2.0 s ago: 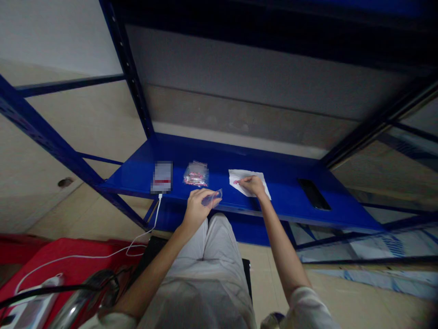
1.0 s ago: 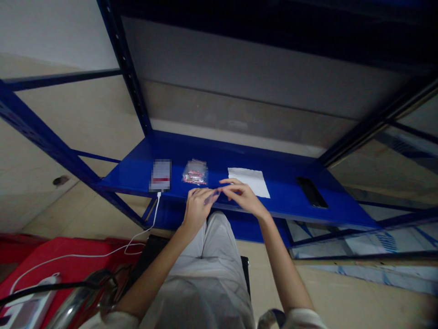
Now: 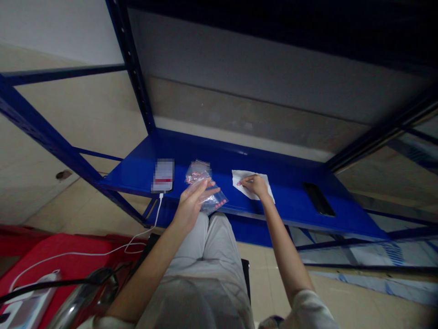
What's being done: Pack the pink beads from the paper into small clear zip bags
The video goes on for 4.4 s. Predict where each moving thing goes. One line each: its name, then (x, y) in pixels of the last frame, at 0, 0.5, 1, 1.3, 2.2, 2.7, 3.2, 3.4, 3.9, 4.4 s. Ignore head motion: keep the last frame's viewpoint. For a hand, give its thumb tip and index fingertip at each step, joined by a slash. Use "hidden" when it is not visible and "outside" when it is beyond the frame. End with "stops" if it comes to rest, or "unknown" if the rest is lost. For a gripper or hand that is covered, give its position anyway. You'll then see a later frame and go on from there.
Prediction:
small clear zip bag: (214, 200) (214, 190) (217, 197) (215, 195) (229, 192) (228, 197) (225, 197) (219, 197) (209, 195) (213, 189)
left hand: (207, 182)/(210, 179) (222, 192)/(220, 192) (222, 195)/(226, 187) (217, 184)/(219, 183) (220, 183)/(226, 176) (223, 188)/(231, 184) (222, 188)/(229, 185) (221, 188)/(225, 187) (210, 184)/(212, 184) (220, 190)/(219, 189)
right hand: (241, 182)/(242, 184) (241, 176)/(240, 176) (222, 194)/(217, 196) (259, 176)/(254, 178) (263, 185)/(258, 187) (262, 185)/(258, 187) (262, 186)/(257, 188) (260, 186)/(257, 188) (243, 184)/(243, 183) (241, 178)/(242, 178)

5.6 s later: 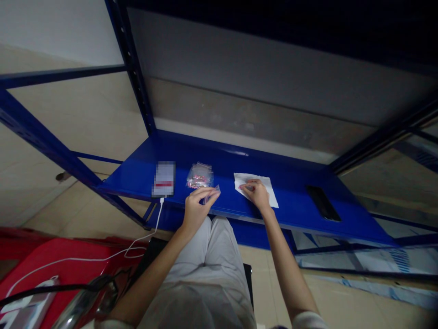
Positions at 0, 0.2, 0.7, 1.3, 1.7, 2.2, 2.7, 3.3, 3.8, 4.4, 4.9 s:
small clear zip bag: (212, 194) (214, 195) (219, 204) (211, 200) (213, 196) (221, 204) (219, 202) (225, 213) (224, 220) (231, 221) (236, 226)
left hand: (219, 196)/(220, 193) (221, 198)/(221, 197) (222, 201)/(225, 196) (217, 196)/(217, 197) (220, 197)/(218, 195) (222, 202)/(229, 193) (225, 204)/(224, 204) (226, 210)/(231, 203) (225, 209)/(232, 209) (225, 212)/(226, 211) (229, 214)/(230, 216)
right hand: (242, 187)/(242, 186) (241, 187)/(241, 186) (225, 202)/(224, 201) (243, 188)/(241, 187) (238, 184)/(238, 183) (229, 201)/(223, 201) (247, 190)/(247, 191) (231, 213)/(229, 212) (230, 211)/(227, 202) (240, 215)/(237, 212) (244, 214)/(241, 214)

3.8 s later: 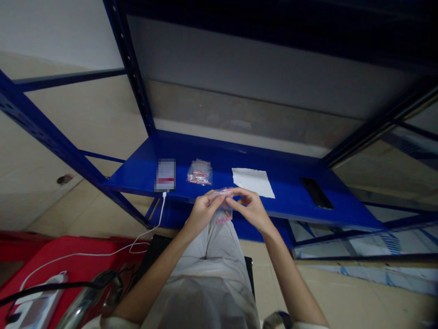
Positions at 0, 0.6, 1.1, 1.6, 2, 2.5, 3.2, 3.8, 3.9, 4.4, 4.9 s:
small clear zip bag: (223, 207) (230, 207) (234, 211) (236, 212) (229, 211) (221, 210) (206, 199) (203, 171) (203, 171) (203, 171) hidden
left hand: (224, 196)/(230, 197) (223, 198)/(224, 198) (227, 200)/(228, 202) (234, 205)/(235, 206) (222, 199)/(223, 201) (214, 199)/(215, 201) (208, 186)/(210, 188) (198, 159)/(192, 161) (199, 159)/(193, 162) (200, 166)/(194, 169) (206, 166)/(207, 164)
right hand: (228, 198)/(225, 191) (237, 200)/(234, 200) (241, 200)/(239, 201) (239, 200)/(237, 206) (237, 200)/(231, 199) (231, 202)/(223, 203) (213, 187)/(212, 187) (208, 159)/(208, 158) (207, 159)/(207, 157) (216, 164)/(217, 168) (210, 170)/(214, 165)

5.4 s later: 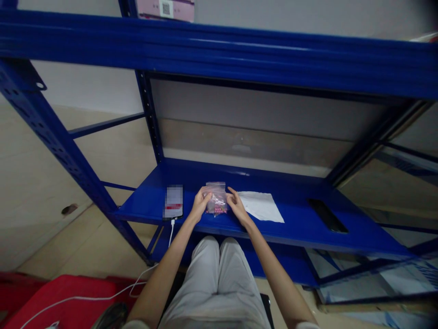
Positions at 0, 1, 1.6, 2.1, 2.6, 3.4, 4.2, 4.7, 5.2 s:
left hand: (212, 193)/(211, 188) (216, 190)/(215, 187) (212, 184)/(211, 183) (219, 205)/(214, 183) (217, 202)/(217, 197) (211, 192)/(211, 190) (220, 204)/(218, 195) (215, 206)/(216, 202) (216, 191)/(214, 187)
right hand: (225, 197)/(226, 188) (220, 193)/(225, 182) (218, 201)/(218, 193) (224, 203)/(221, 195) (224, 205)/(227, 193) (216, 206)/(224, 185) (219, 208)/(221, 195) (220, 208)/(220, 200) (220, 196)/(221, 195)

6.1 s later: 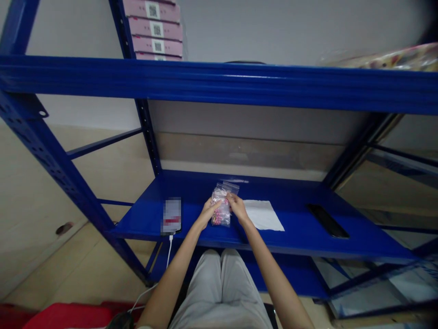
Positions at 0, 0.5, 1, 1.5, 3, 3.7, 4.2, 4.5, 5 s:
stack of zip bags with pink beads: (222, 204) (220, 212) (222, 219) (225, 222) (222, 233) (221, 232) (221, 249) (223, 254) (227, 235)
left hand: (223, 201)/(222, 197) (216, 204)/(217, 202) (222, 210)/(221, 208) (230, 218)/(229, 216) (229, 230)/(229, 223) (218, 216)/(227, 220) (229, 246)/(231, 237) (230, 255)/(232, 248) (228, 228)/(227, 221)
right hand: (227, 193)/(224, 194) (230, 202)/(229, 202) (240, 201)/(234, 200) (231, 205)/(229, 200) (230, 208)/(227, 208) (225, 218)/(225, 217) (227, 218)/(225, 211) (234, 208)/(231, 208) (231, 218)/(229, 219)

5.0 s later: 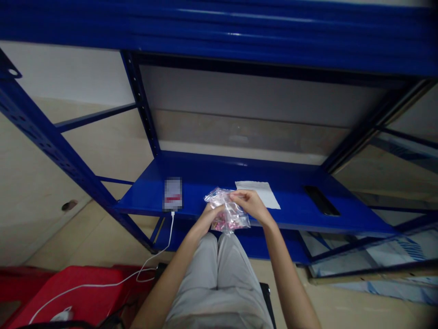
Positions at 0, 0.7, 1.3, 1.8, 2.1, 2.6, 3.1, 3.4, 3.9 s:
stack of zip bags with pink beads: (227, 211) (225, 214) (217, 200) (219, 197) (218, 184) (217, 191) (222, 193) (222, 187) (223, 189)
left hand: (227, 205)/(227, 199) (233, 210)/(232, 200) (220, 196)/(219, 189) (216, 187)/(220, 187) (213, 178)/(216, 182) (217, 187)/(218, 194) (219, 186)/(221, 189) (219, 181)/(216, 176) (207, 195)/(209, 189)
right hand: (231, 196)/(229, 197) (219, 197)/(218, 186) (219, 188)/(226, 175) (224, 195)/(223, 196) (224, 193)/(226, 182) (226, 195)/(226, 189) (224, 193)/(223, 191) (224, 185)/(226, 182) (241, 195)/(238, 191)

